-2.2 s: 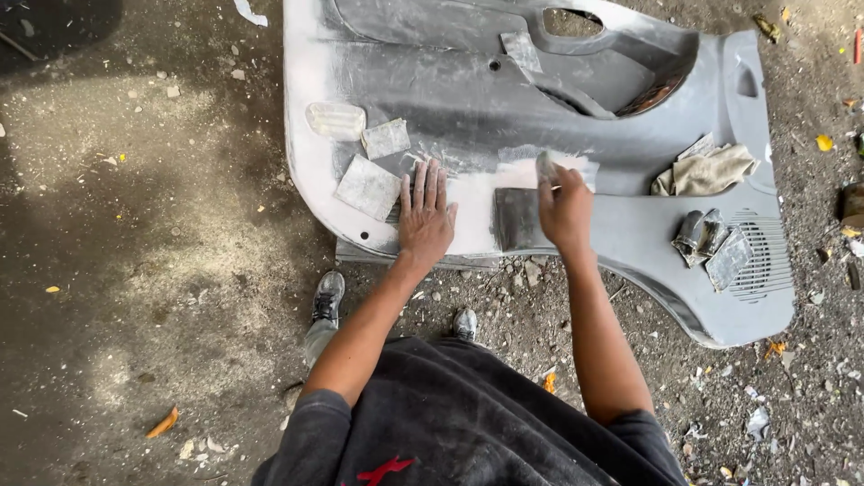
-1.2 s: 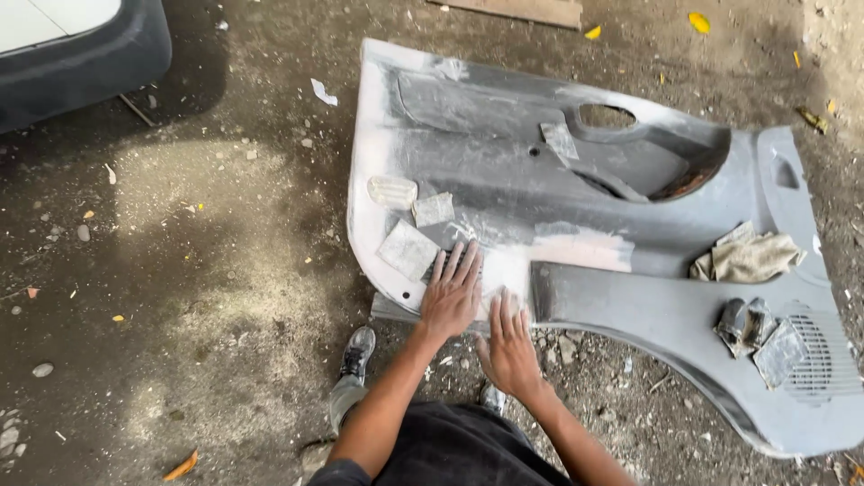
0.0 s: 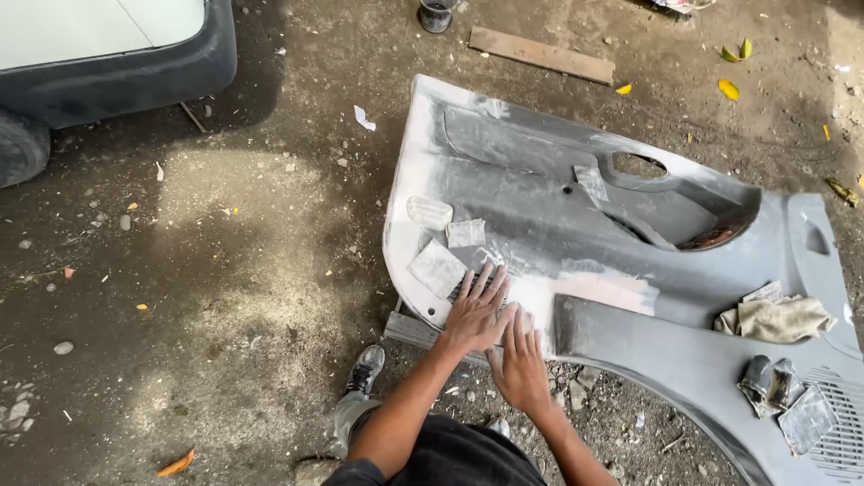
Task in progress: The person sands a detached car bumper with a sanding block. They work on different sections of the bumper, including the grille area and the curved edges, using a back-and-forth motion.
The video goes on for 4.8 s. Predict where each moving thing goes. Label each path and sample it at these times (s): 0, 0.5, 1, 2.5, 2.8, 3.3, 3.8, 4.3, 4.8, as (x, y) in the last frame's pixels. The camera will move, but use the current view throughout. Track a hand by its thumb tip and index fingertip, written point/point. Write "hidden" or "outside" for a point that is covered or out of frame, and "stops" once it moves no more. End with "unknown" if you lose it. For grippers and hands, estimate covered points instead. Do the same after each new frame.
small folded piece of sandpaper: (521, 323) (530, 296) hidden (525, 306) (518, 306) (531, 278) (526, 303) (530, 296) (527, 281)
left hand: (513, 306)/(506, 274) (514, 300)/(508, 269) (511, 301)/(505, 269) (498, 290)/(505, 261) (501, 287)/(507, 258) (502, 293)/(508, 264) (506, 293)/(503, 261) (501, 294)/(499, 260) (498, 293)/(496, 261)
right hand: (494, 334)/(515, 299) (494, 327)/(517, 293) (510, 303)/(528, 272) (515, 314)/(515, 298) (518, 305)/(533, 283) (518, 293)/(530, 276) (519, 313)/(528, 292) (524, 325)/(526, 301) (524, 287)/(523, 273)

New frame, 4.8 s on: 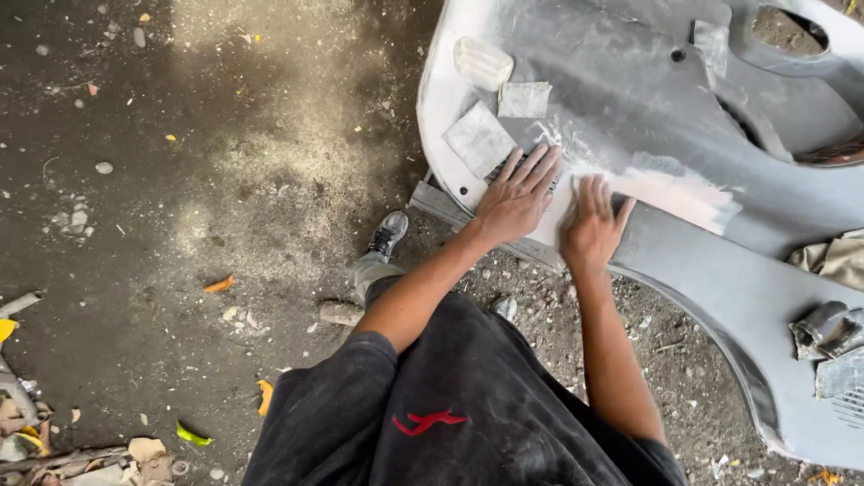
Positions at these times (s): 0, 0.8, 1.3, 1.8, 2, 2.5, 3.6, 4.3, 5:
small folded piece of sandpaper: (587, 186) (633, 212) (652, 235) (570, 222) (554, 239) (577, 197) (600, 233) (633, 282) (616, 249)
left hand: (550, 195)/(558, 157) (542, 207)/(549, 170) (581, 301)/(587, 249) (545, 180)/(551, 152) (542, 175)/(551, 147) (543, 185)/(554, 159) (548, 197)/(558, 170) (549, 272)/(561, 232) (515, 205)/(506, 143)
right hand: (583, 193)/(584, 176) (628, 221)/(634, 203) (670, 238)/(662, 227) (564, 229)/(572, 208) (559, 231)/(559, 211) (562, 215)/(575, 200) (604, 234)/(607, 219) (650, 289)/(641, 278) (627, 250)/(630, 240)

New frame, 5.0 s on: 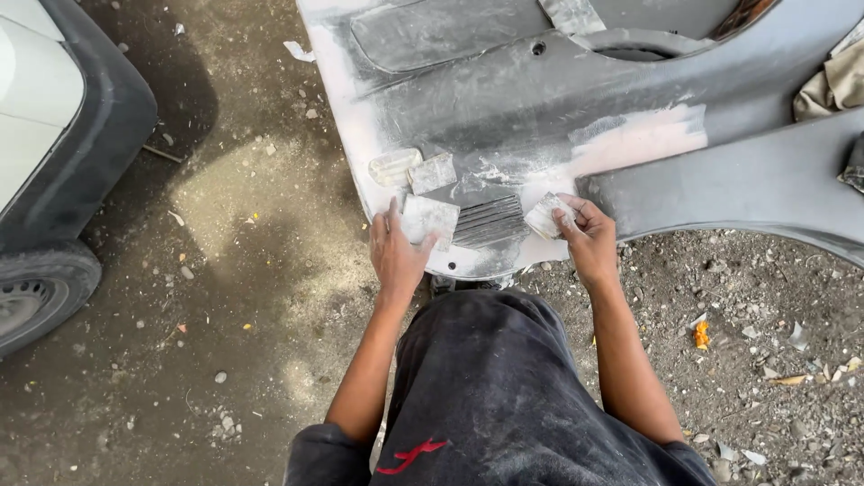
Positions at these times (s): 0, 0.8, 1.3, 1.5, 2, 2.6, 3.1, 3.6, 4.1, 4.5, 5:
small folded piece of sandpaper: (548, 216) (536, 230) (583, 305) (555, 311) (546, 285) (554, 272) (509, 175) (493, 171) (534, 148) (512, 128) (510, 147)
left hand: (438, 239)/(391, 202) (505, 230)/(503, 221) (444, 223)/(461, 180) (438, 213)/(457, 164) (492, 215)/(519, 156) (486, 178)/(501, 148) (469, 134)/(494, 101) (481, 115)/(523, 80) (469, 122)/(509, 92) (515, 115)/(530, 121) (498, 155)/(525, 148)
right hand: (556, 212)/(556, 197) (529, 232)/(536, 210) (579, 299)/(589, 300) (556, 307)/(563, 311) (544, 282)/(552, 284) (558, 265)/(561, 267) (512, 170)/(506, 194) (505, 160)/(496, 175) (532, 141)/(528, 157) (509, 148)/(524, 145) (612, 131)/(635, 139)

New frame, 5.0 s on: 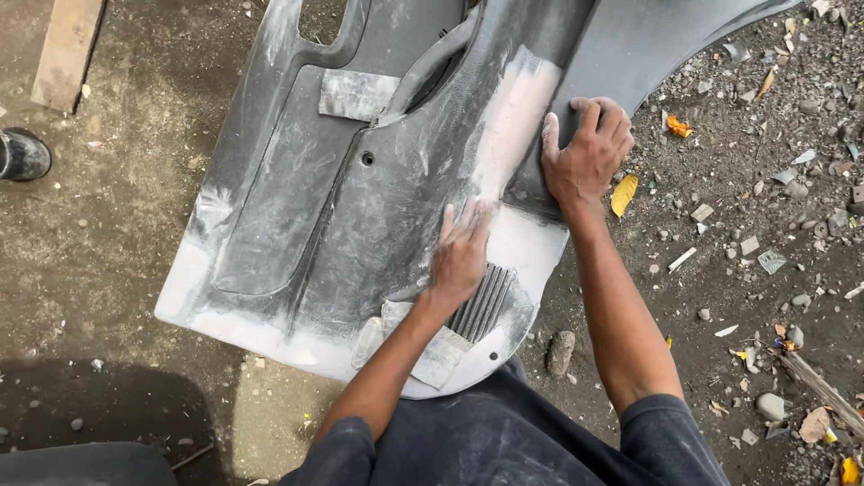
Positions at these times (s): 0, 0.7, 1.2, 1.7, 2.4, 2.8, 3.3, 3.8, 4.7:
small folded piece of sandpaper: (478, 211) (469, 209) (458, 228) (474, 187) (463, 196) (470, 203) (469, 187) (460, 211) (489, 201)
left hand: (476, 227)/(489, 198) (476, 236)/(476, 204) (467, 239)/(468, 205) (479, 211)/(481, 180) (476, 218)/(476, 182) (484, 236)/(486, 206) (490, 214)/(489, 181) (467, 227)/(468, 209) (495, 200)/(492, 190)
right hand: (549, 121)/(575, 108) (542, 124)/(572, 111) (529, 118)/(557, 106) (512, 125)/(553, 102) (524, 110)/(556, 89) (527, 112)/(559, 90) (525, 121)/(556, 99) (530, 116)/(561, 97) (532, 118)/(564, 94)

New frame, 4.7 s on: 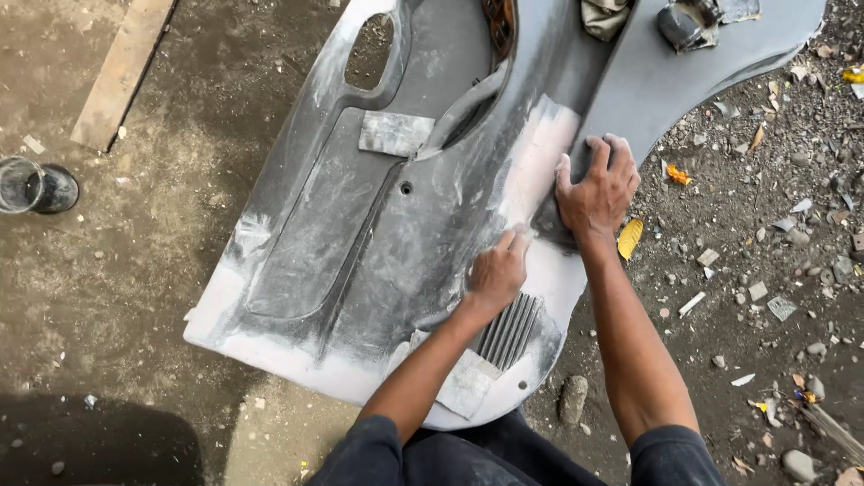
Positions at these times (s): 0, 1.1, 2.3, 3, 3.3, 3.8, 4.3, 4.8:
small folded piece of sandpaper: (520, 236) (501, 233) (521, 221) (513, 242) (519, 243) (522, 246) (502, 270) (524, 231)
left hand: (526, 235)/(521, 227) (515, 230)/(511, 226) (522, 225)/(519, 226) (508, 260)/(511, 240) (510, 262)/(512, 239) (509, 265)/(515, 244) (510, 282)/(502, 257) (527, 242)/(519, 221)

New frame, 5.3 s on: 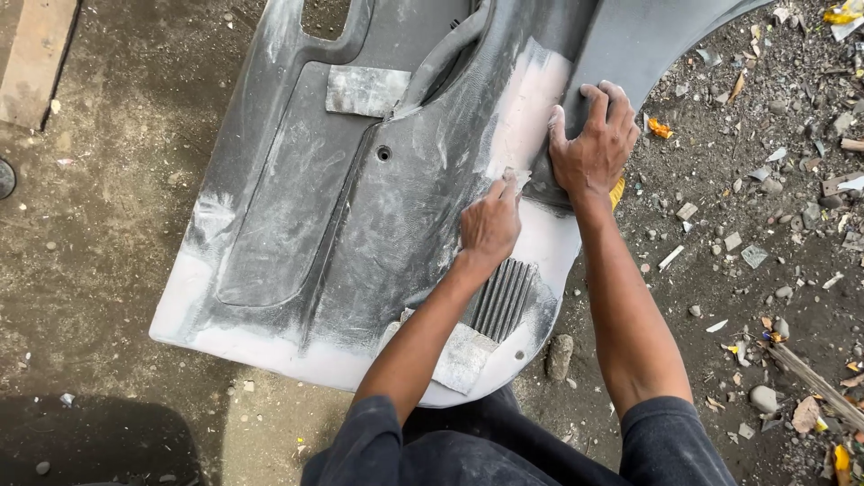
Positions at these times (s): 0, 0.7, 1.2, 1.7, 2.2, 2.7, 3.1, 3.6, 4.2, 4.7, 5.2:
small folded piece of sandpaper: (514, 181) (500, 199) (508, 176) (501, 197) (483, 205) (478, 189) (496, 210) (487, 226) (491, 233) (503, 182) (498, 192)
left hand: (510, 202)/(506, 181) (502, 208)/(499, 201) (509, 187)/(506, 178) (506, 194)/(504, 189) (494, 221)/(484, 191) (485, 202)/(478, 192) (502, 232)/(497, 196) (492, 233)/(487, 201) (489, 242)/(494, 228) (504, 195)/(498, 182) (507, 196)/(503, 183)

